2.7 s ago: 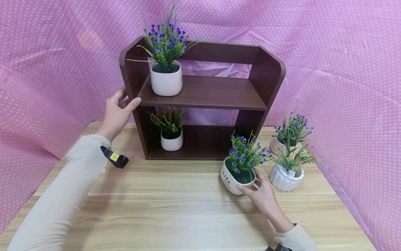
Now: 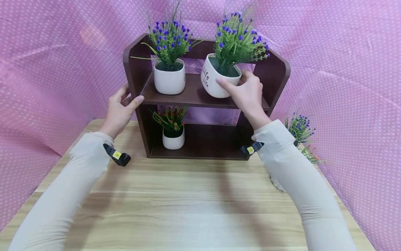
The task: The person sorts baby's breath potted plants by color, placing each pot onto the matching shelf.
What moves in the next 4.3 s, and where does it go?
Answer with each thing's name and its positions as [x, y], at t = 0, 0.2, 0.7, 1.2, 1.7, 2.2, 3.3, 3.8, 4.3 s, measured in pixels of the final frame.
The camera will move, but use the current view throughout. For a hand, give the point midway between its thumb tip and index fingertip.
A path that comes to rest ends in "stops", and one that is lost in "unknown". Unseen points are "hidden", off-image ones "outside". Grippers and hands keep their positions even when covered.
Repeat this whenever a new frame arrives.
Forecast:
purple flowers in white pot with Life lettering: [227, 61] [224, 60] [217, 62] stops
right hand: [223, 74] [219, 72] [213, 73] [212, 73] [214, 75] [215, 75] [239, 85] [258, 106] [276, 126]

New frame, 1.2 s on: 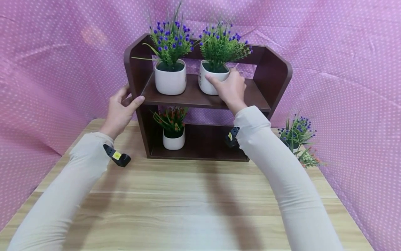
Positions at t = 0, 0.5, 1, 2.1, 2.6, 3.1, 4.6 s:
right hand: [213, 74] [215, 75] [217, 76] [241, 86] [259, 108] [277, 127] [300, 188]

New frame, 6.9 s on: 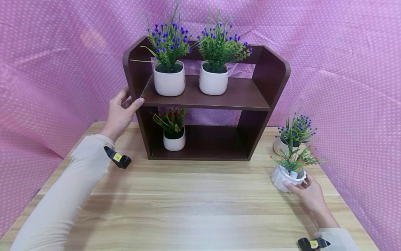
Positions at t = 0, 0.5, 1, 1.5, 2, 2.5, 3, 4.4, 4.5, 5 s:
orange flowers in ribbed white pot: [291, 170] [280, 174] [263, 173] [244, 166] [231, 156] [222, 147] [217, 136] [214, 130] stops
right hand: [289, 174] [280, 178] [263, 177] [245, 170] [233, 161] [223, 152] [216, 141] [214, 134] stops

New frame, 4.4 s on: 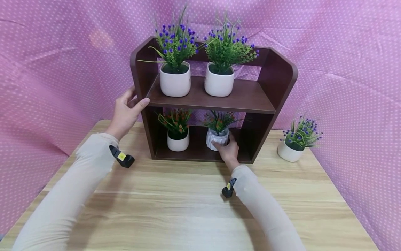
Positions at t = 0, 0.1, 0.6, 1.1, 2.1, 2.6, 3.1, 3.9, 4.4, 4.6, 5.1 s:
right hand: [218, 136] [218, 135] [218, 136] [219, 140] [228, 155] [237, 164] [257, 166] [285, 157] [295, 150] [295, 149] [291, 145]

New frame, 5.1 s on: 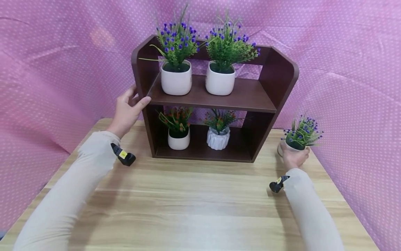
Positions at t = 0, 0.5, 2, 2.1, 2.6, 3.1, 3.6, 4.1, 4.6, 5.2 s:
purple flowers in smooth white pot: [297, 141] [297, 140] [303, 131] [304, 129] [303, 125] [305, 123] [304, 121] [295, 109] [281, 87] [265, 72]
right hand: [292, 144] [291, 145] [296, 138] [295, 137] [293, 133] [296, 133] [295, 135] [284, 125] [270, 102] [258, 82]

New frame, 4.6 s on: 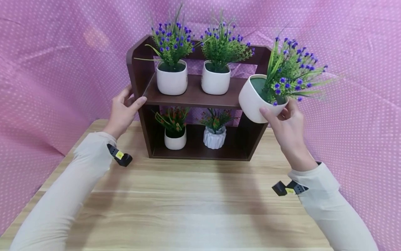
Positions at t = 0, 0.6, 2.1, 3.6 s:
purple flowers in smooth white pot: [274, 86] [260, 71] [252, 69] hidden
right hand: [265, 101] [253, 82] [249, 85] unknown

